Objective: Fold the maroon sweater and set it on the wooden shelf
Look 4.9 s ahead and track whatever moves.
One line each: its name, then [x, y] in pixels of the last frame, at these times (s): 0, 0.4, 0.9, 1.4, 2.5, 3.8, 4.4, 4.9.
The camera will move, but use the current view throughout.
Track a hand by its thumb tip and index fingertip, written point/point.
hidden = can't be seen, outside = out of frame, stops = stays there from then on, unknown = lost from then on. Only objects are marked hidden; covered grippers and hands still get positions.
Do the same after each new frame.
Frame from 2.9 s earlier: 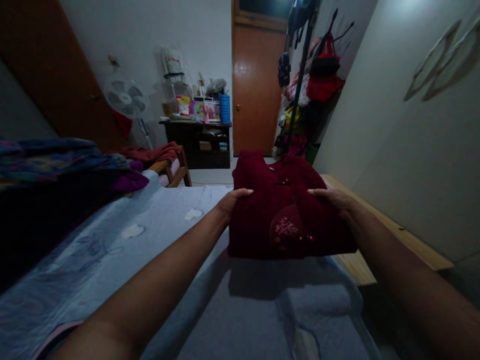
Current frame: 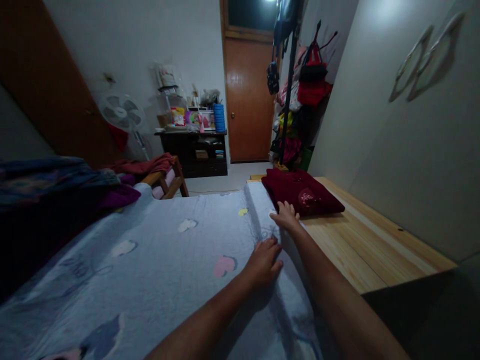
blue floral denim jacket: [49, 178] [49, 178] [49, 178] [49, 178] [49, 178] outside [121, 269] [156, 266]
left hand: [282, 264]/[284, 248] [220, 308]/[227, 286] [196, 331]/[202, 303] [191, 337]/[197, 308] outside outside outside/[197, 327] [115, 344]/[139, 301]
right hand: [272, 215]/[278, 203] [232, 263]/[232, 245] [221, 288]/[223, 271] [222, 288]/[223, 272] [222, 286]/[224, 272] [221, 288]/[222, 274] [221, 287]/[223, 273] [209, 309]/[205, 277]

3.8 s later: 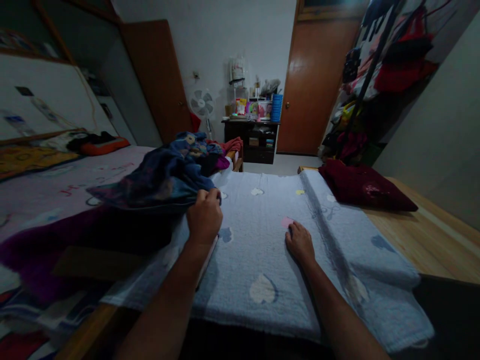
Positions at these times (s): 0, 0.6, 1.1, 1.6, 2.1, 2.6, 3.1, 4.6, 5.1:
blue floral denim jacket: [169, 174] [241, 199] [251, 206] [261, 197] [265, 197] [280, 194] [276, 207] [272, 199] [272, 199]
black garment: [143, 228] [143, 228] [143, 228] [143, 228] [143, 228] [143, 228] [167, 186] [149, 186] [145, 185]
left hand: [216, 199]/[219, 197] [272, 252]/[282, 242] [237, 235]/[244, 221] [269, 226]/[275, 221] [279, 233]/[284, 227] [233, 203]/[234, 198] [229, 193]/[227, 190] [220, 179]/[224, 181] [211, 158]/[201, 143]
right hand: [289, 233]/[288, 226] [289, 233]/[288, 225] [283, 239]/[281, 221] [277, 236]/[273, 231] [276, 237]/[274, 221] [298, 217]/[301, 207] [282, 215]/[285, 206] [282, 217]/[283, 210] [267, 219]/[267, 204]

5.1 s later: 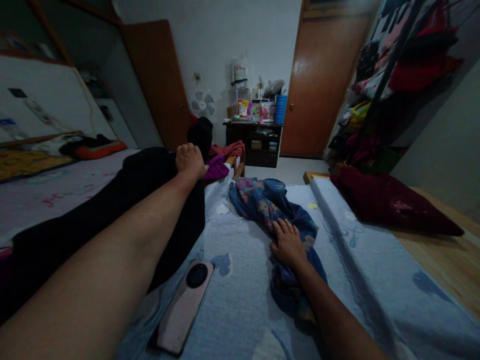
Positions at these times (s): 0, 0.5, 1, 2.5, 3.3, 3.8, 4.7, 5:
blue floral denim jacket: [277, 222] [277, 222] [277, 222] [285, 232] [296, 239] [296, 239] [303, 243] [305, 243]
black garment: [120, 205] [118, 207] [119, 216] stops
left hand: [208, 167]/[196, 150] [210, 187]/[206, 169] [215, 227]/[217, 213] [257, 259]/[264, 248] [281, 260]/[283, 253] [298, 278]/[281, 248] [293, 280]/[289, 250] [311, 307]/[325, 280]
right hand: [273, 243]/[273, 222] [275, 243]/[274, 223] [276, 243]/[274, 222] [289, 239]/[288, 224] [305, 264]/[300, 241] [314, 250]/[307, 243] [322, 254]/[315, 247] [329, 255]/[317, 239]

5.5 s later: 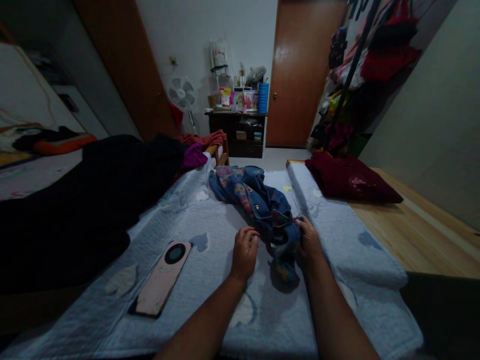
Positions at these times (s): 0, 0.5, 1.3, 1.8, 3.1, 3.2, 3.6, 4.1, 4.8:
blue floral denim jacket: [263, 212] [264, 214] [252, 230] [250, 233] [244, 229] [243, 228] [244, 228] [246, 229] [251, 229]
left hand: [257, 237]/[263, 237] [274, 251]/[269, 232] [230, 234]/[228, 224] unknown
right hand: [294, 220]/[297, 221] [288, 227]/[286, 217] [297, 224]/[297, 224] [267, 234]/[275, 214] [288, 217]/[289, 222] [281, 218]/[286, 216] [291, 212]/[289, 207] [305, 221]/[306, 210] [320, 207]/[314, 206]

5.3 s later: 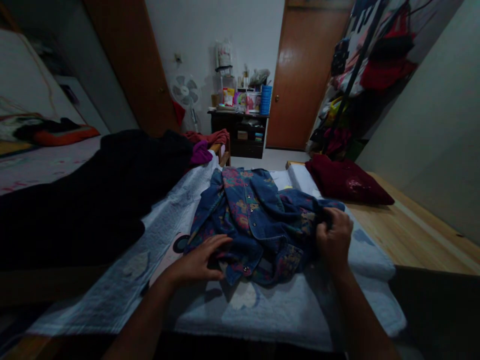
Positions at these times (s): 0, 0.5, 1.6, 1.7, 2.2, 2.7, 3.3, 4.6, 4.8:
blue floral denim jacket: [257, 223] [257, 222] [255, 222] [255, 223] [254, 223] [255, 228] [255, 230] [255, 234] [256, 234]
left hand: [219, 276]/[231, 242] [231, 244]/[235, 242] [229, 259]/[237, 246] [227, 254]/[236, 246] [233, 251]/[238, 248] [250, 266]/[258, 252] [255, 256]/[269, 250] [207, 288]/[230, 264] [214, 280]/[233, 264]
right hand: [323, 224]/[321, 209] [281, 239]/[282, 244] [284, 276]/[275, 260] [288, 274]/[278, 264] [305, 262]/[297, 253] [292, 263]/[299, 248] [281, 268]/[279, 257] [304, 286]/[289, 265] [302, 284]/[288, 265]

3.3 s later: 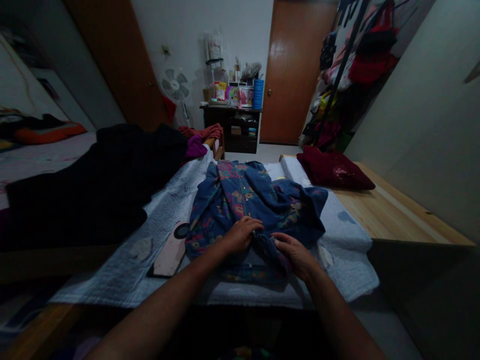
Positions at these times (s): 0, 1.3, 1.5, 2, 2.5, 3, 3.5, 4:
blue floral denim jacket: [250, 214] [250, 219] [251, 219] [250, 217] [251, 208] [248, 194] stops
left hand: [250, 237]/[264, 231] [208, 265]/[228, 245] [214, 259]/[231, 245] [218, 257]/[231, 245] [216, 235]/[221, 234] [210, 205]/[213, 203] [212, 212]/[212, 211] [209, 210]/[211, 210]
right hand: [274, 243]/[272, 236] [294, 260]/[281, 244] [293, 258]/[281, 244] [290, 248]/[280, 241] [289, 238]/[286, 232] [283, 201]/[281, 201] [282, 223]/[279, 208] [284, 214]/[280, 213]

